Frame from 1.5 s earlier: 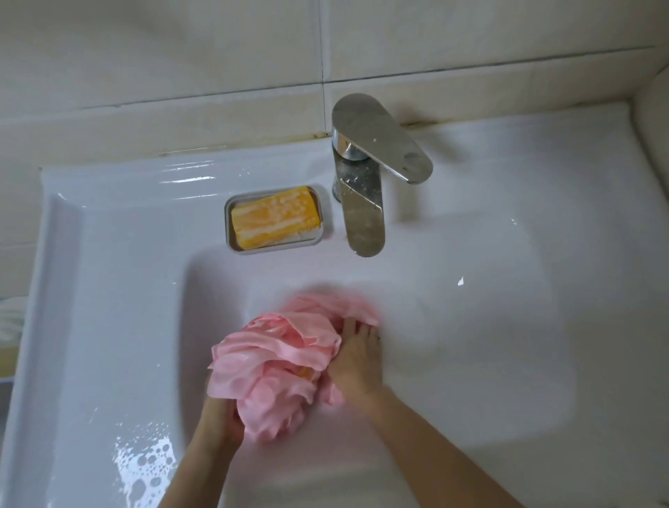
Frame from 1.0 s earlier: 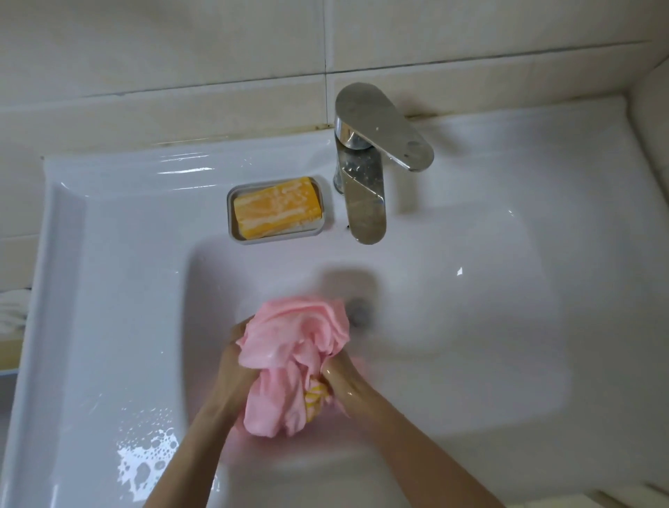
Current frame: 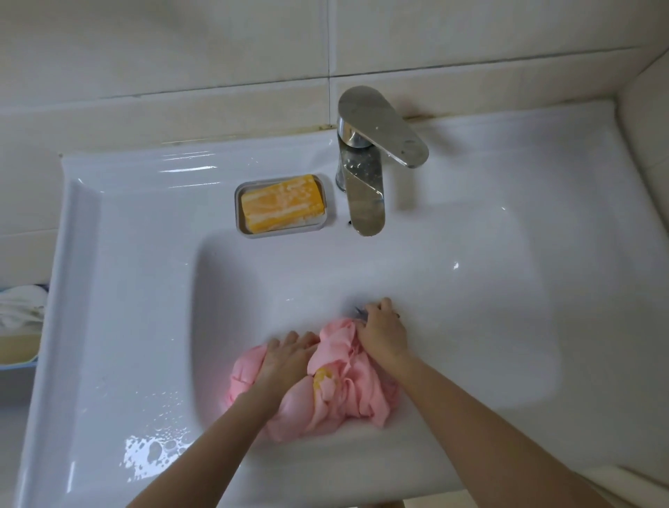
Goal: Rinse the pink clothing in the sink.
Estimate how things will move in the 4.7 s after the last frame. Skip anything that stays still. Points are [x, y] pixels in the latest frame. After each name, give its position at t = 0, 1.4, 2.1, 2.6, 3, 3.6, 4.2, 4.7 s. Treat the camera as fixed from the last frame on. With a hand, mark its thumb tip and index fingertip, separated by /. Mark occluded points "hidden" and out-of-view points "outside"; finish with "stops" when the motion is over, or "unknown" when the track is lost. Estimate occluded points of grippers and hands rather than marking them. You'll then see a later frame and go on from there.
pink garment: [317, 381] [314, 373] [317, 368] [318, 369] [321, 370] [331, 370] stops
left hand: [329, 364]/[324, 345] [316, 354]/[305, 330] [328, 352]/[316, 344] [329, 352]/[315, 343] [330, 375]/[312, 343] [328, 383]/[311, 343] [331, 383]/[314, 347] [327, 382]/[310, 342]
right hand: [359, 318]/[364, 311] [317, 349]/[327, 347] [320, 341]/[349, 318] [322, 338]/[358, 313] [344, 357]/[358, 340] [410, 292]/[397, 265] [411, 246]/[402, 238] [322, 250]/[317, 269]

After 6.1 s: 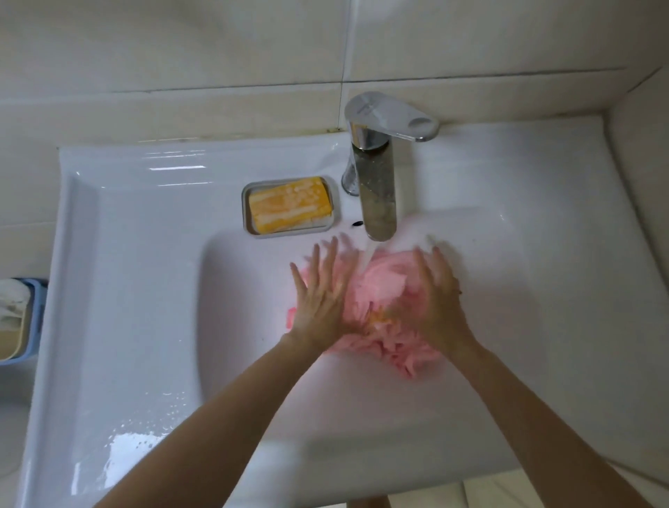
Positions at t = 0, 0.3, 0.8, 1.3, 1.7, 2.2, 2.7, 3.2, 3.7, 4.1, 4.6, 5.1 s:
pink garment: [371, 309] [366, 308] [367, 327] [359, 320] [350, 325] [349, 313] [343, 334] [337, 332] [345, 336] [340, 334] [372, 317] [360, 317]
left hand: [378, 329]/[350, 249] [361, 347]/[356, 279] [369, 355]/[359, 324] [336, 310]/[300, 280] [373, 341]/[344, 304] [366, 313]/[344, 282] [352, 331]/[337, 291] [351, 368]/[335, 298] [358, 340]/[340, 306] [352, 324]/[341, 302] [383, 320]/[369, 312] [390, 318]/[350, 265]
right hand: [381, 296]/[412, 249] [371, 339]/[368, 279] [378, 342]/[371, 314] [402, 270]/[425, 265] [346, 290]/[365, 279] [362, 277]/[368, 266] [330, 305]/[344, 286] [337, 290]/[343, 274] [363, 280]/[358, 286] [338, 308]/[339, 309] [386, 255]/[386, 251] [389, 327]/[386, 318]

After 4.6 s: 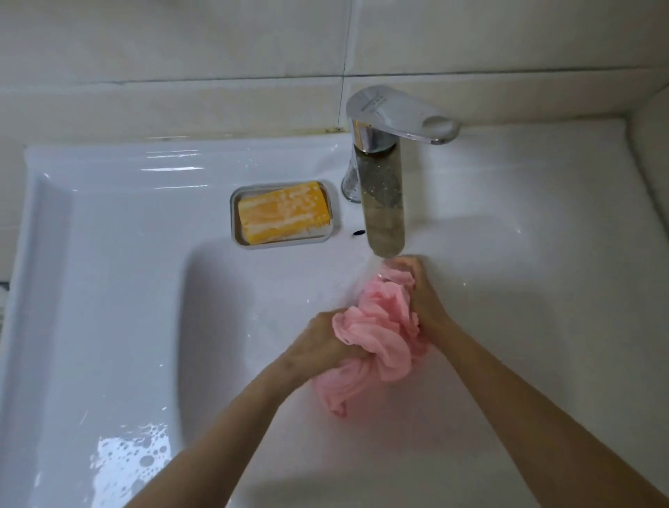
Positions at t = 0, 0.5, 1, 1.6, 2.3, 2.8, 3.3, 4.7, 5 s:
pink garment: [373, 337] [360, 335] [360, 342] [362, 353] [350, 338] [354, 325] [348, 367] [347, 359] [346, 340]
chrome faucet lever: [401, 114] [401, 114] [401, 125] [410, 137] stops
left hand: [386, 344]/[370, 332] [394, 338]/[350, 277] [374, 347]/[357, 289] [352, 298]/[364, 315] [346, 319]/[337, 313] [366, 276]/[346, 274] [353, 339]/[303, 309] [358, 370]/[337, 331] [354, 323]/[342, 302]
right hand: [389, 267]/[388, 262] [392, 346]/[388, 335] [418, 192]/[427, 138] [380, 296]/[366, 307] [364, 314]/[365, 321] [377, 284]/[380, 277] [332, 308]/[350, 284] [344, 336]/[359, 327] [356, 285]/[363, 301]

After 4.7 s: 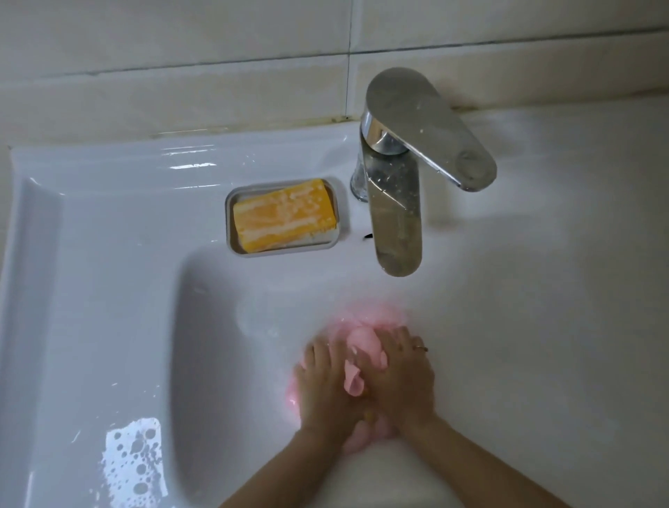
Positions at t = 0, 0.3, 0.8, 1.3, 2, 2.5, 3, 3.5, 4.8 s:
pink garment: [358, 372] [357, 350] [382, 372] [380, 345] [385, 383] [375, 344] [385, 377] [372, 347] [382, 344]
left hand: [369, 384]/[347, 341] [366, 332]/[353, 307] [393, 391]/[345, 302] [370, 327]/[352, 307] [398, 388]/[358, 324] [364, 287]/[356, 294] [388, 372]/[354, 306] [364, 335]/[348, 316] [361, 344]/[354, 351]
right hand: [354, 348]/[371, 337] [368, 291]/[376, 307] [380, 346]/[396, 295] [370, 298]/[375, 304] [358, 355]/[374, 319] [374, 288]/[376, 294] [393, 346]/[405, 314] [371, 309]/[384, 322] unknown

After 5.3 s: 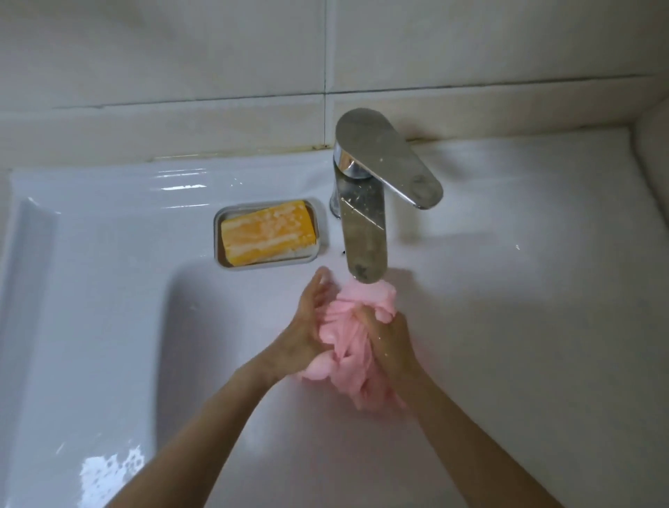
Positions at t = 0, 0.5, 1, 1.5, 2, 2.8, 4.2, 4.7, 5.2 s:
pink garment: [355, 344] [298, 427] [298, 416] [286, 425] [284, 427] [278, 437] [289, 406] [285, 446] [263, 443]
left hand: [357, 355]/[323, 277] [303, 395]/[302, 364] [286, 384]/[288, 395] [274, 428]/[265, 401] [285, 424]/[285, 377] [309, 492]/[276, 366] [305, 393]/[300, 367] [308, 463]/[301, 412] [303, 449]/[271, 410]
right hand: [357, 305]/[354, 314] [320, 343]/[330, 360] [336, 355]/[353, 342] [299, 360]/[306, 355] [296, 373]/[311, 367] [282, 377]/[303, 355] [303, 357]/[323, 338] [294, 402]/[334, 383] [273, 399]/[281, 388]

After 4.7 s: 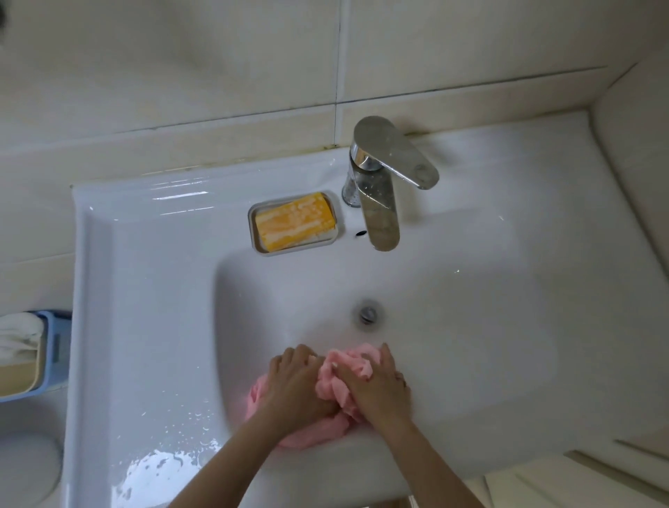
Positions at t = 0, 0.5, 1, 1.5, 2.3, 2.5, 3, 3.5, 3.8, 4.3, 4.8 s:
pink garment: [324, 396] [305, 396] [311, 386] [318, 375] [327, 378] [326, 379] [319, 366] [322, 364] [321, 362] [377, 305] [373, 306]
chrome faucet lever: [395, 152] [395, 152] [395, 152] [395, 152] [395, 152] [390, 147] [388, 144] [381, 132] stops
left hand: [345, 405]/[332, 371] [339, 395]/[307, 372] [328, 364]/[322, 344] [333, 366]/[324, 362] [342, 384]/[300, 363] [341, 388]/[293, 368] [316, 367]/[274, 359] [320, 370]/[280, 358] [321, 373]/[281, 357] [319, 265]/[300, 293] [330, 319]/[316, 308]
right hand: [329, 359]/[357, 346] [309, 361]/[313, 354] [321, 336]/[322, 349] [335, 325]/[334, 336] [432, 282]/[422, 277] [424, 171]/[407, 161] [422, 203]/[404, 182] [368, 317]/[378, 325] [369, 321]/[382, 323] [434, 280]/[430, 288] [368, 323]/[370, 281]

